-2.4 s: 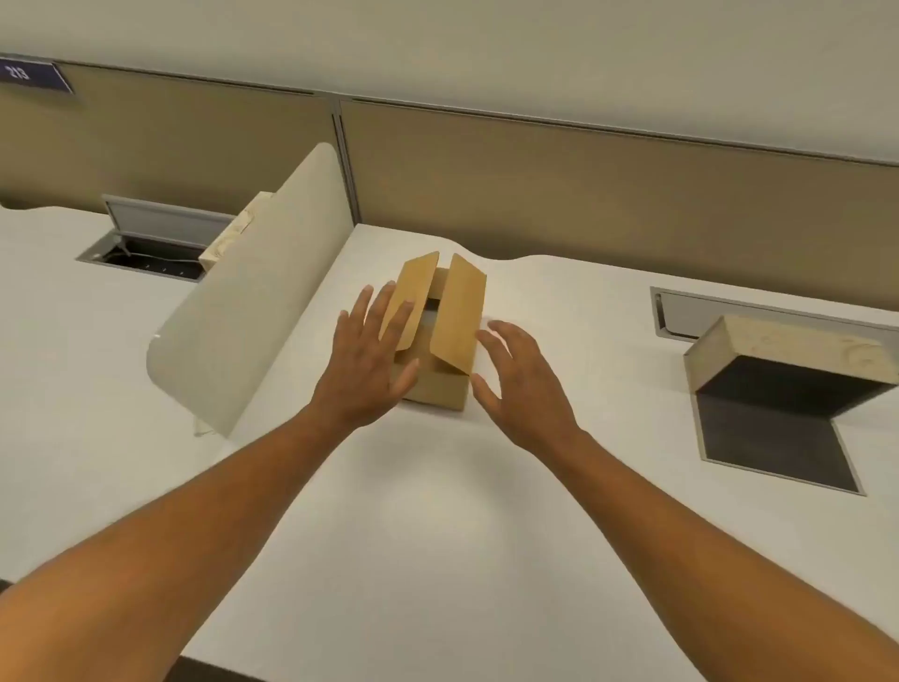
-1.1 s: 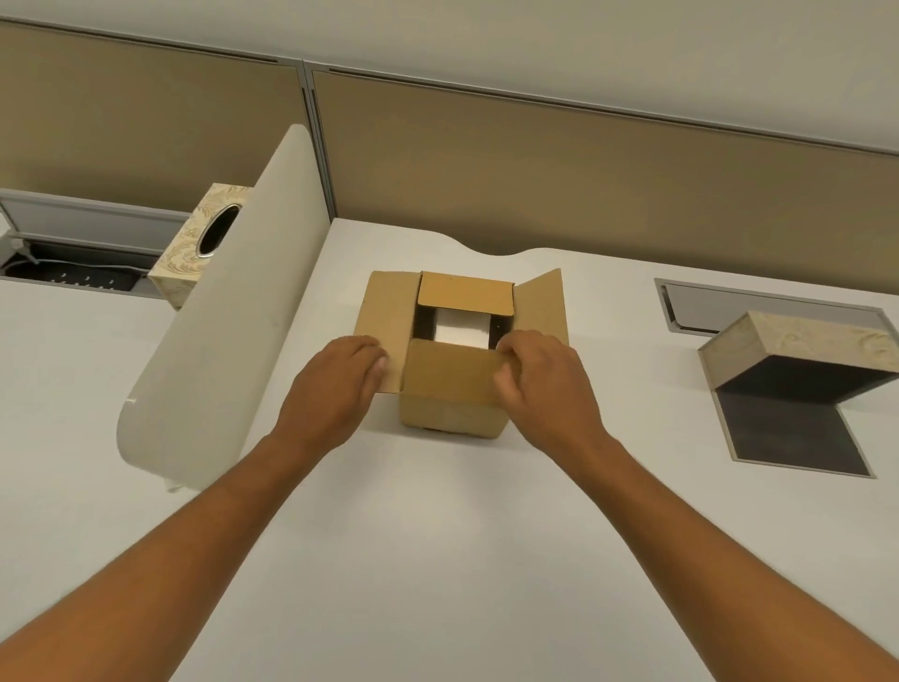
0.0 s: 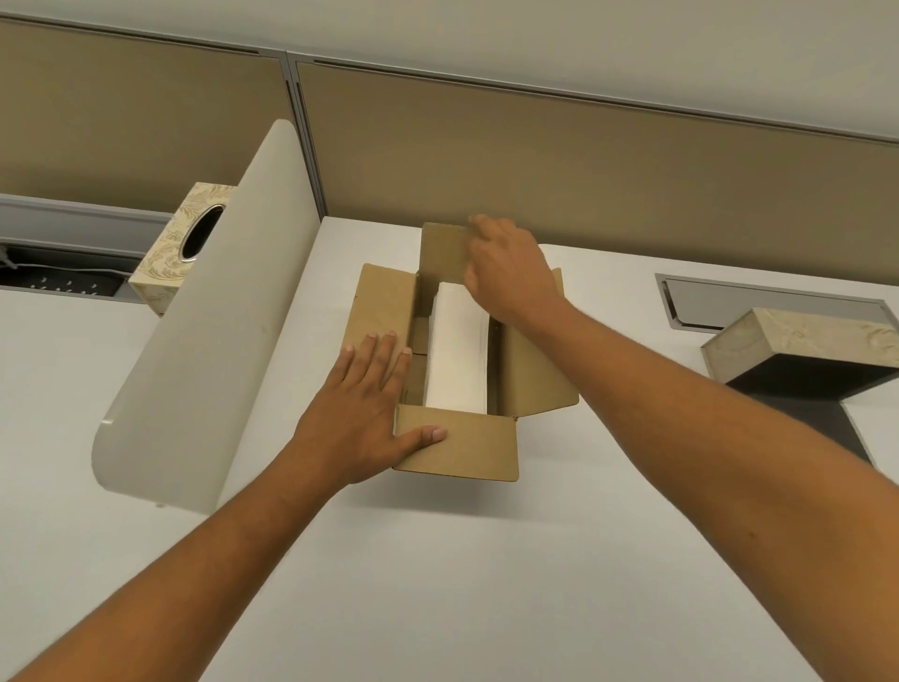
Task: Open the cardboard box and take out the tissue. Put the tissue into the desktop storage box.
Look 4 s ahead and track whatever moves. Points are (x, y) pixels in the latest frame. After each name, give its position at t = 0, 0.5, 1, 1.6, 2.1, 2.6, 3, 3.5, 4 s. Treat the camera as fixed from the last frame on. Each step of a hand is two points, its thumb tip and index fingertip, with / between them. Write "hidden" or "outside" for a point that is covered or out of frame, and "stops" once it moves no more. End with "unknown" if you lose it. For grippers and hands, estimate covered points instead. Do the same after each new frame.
brown cardboard box: (457, 368) (458, 367) (456, 367) (457, 366) (438, 347) stops
stack of white tissues: (458, 349) (452, 349) (455, 350) (454, 349) (822, 468) outside outside outside outside
left hand: (441, 426)/(406, 344) (441, 427)/(407, 348) (437, 428)/(404, 347) (442, 427)/(402, 341) (543, 376)/(448, 183) (745, 483)/(805, 388) (825, 516)/(841, 446) (780, 546)/(796, 488) (769, 554)/(778, 480)
right hand: (484, 263)/(486, 262) (442, 327)/(484, 285) (454, 324)/(475, 349) (434, 328)/(449, 338) (543, 393)/(605, 269) (792, 492)/(822, 396) outside/(896, 461) (877, 561)/(850, 495) (878, 572)/(848, 498)

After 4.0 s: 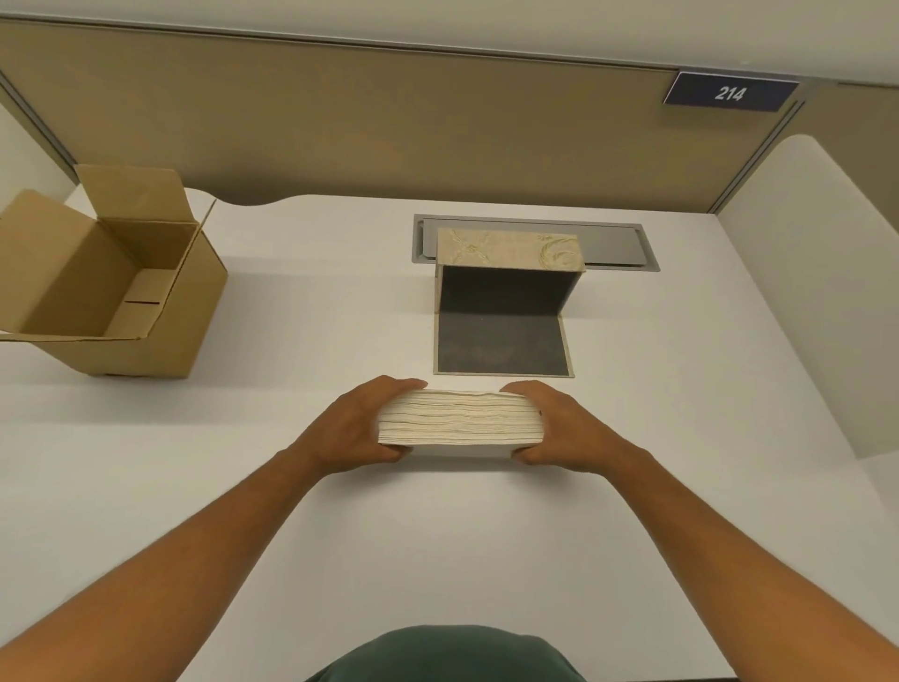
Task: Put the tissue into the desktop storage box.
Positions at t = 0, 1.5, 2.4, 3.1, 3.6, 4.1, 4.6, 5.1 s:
stack of white tissues: (459, 422) (461, 421) (459, 420) (508, 330) (521, 309) stops
left hand: (408, 446)/(422, 379) (408, 458)/(408, 383) (408, 458)/(402, 398) (456, 347)/(448, 340) (466, 319)/(455, 325) (470, 362)/(448, 325) (465, 368)/(436, 323) (468, 367)/(441, 323)
right hand: (513, 454)/(501, 392) (507, 467)/(511, 383) (502, 459)/(510, 404) (547, 339)/(546, 338) (556, 315)/(558, 334) (536, 367)/(561, 325) (545, 365)/(565, 330) (543, 366)/(563, 333)

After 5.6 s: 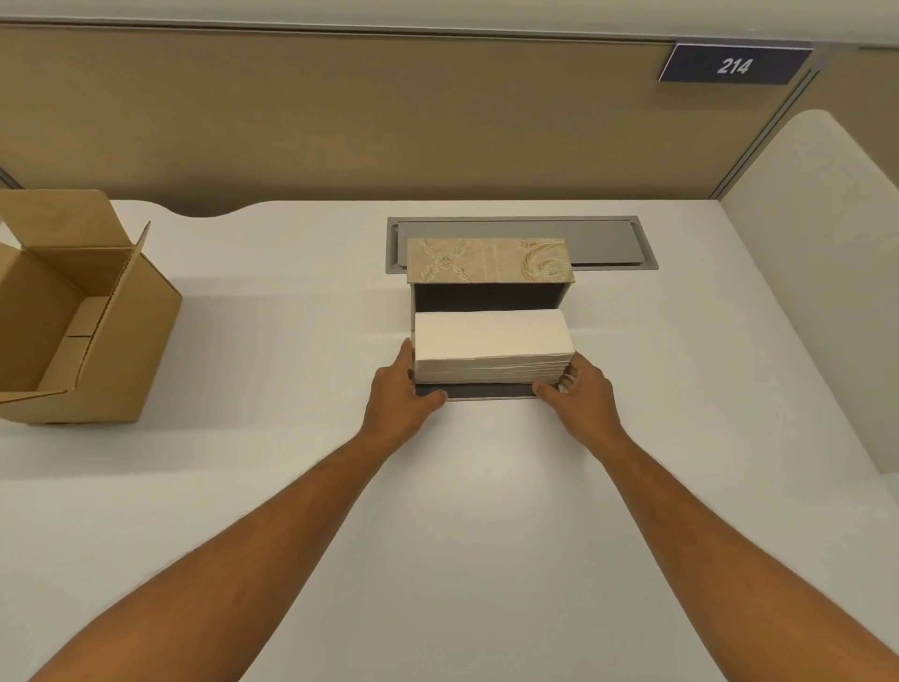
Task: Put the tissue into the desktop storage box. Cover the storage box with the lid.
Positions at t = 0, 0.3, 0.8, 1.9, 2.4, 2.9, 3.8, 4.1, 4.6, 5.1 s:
beige patterned tissue storage box with hinged lid: (490, 293) (490, 293) (490, 293) (490, 293) (487, 291) (490, 313) (495, 333) (491, 337) (491, 344) (481, 309)
left hand: (445, 395)/(420, 344) (445, 400)/(426, 342) (421, 363)/(413, 341) (440, 376)/(433, 323) (477, 410)/(488, 343) (474, 412)/(485, 344) (482, 373)/(477, 288) (454, 378)/(473, 327) (481, 401)/(475, 345) (483, 355)/(471, 302)
right hand: (534, 388)/(549, 354) (537, 392)/(546, 357) (574, 330)/(551, 334) (594, 330)/(588, 320) (464, 284)/(481, 224) (472, 327)/(483, 260) (518, 372)/(522, 308) (526, 389)/(522, 327) (503, 403)/(510, 339) (484, 360)/(499, 295)

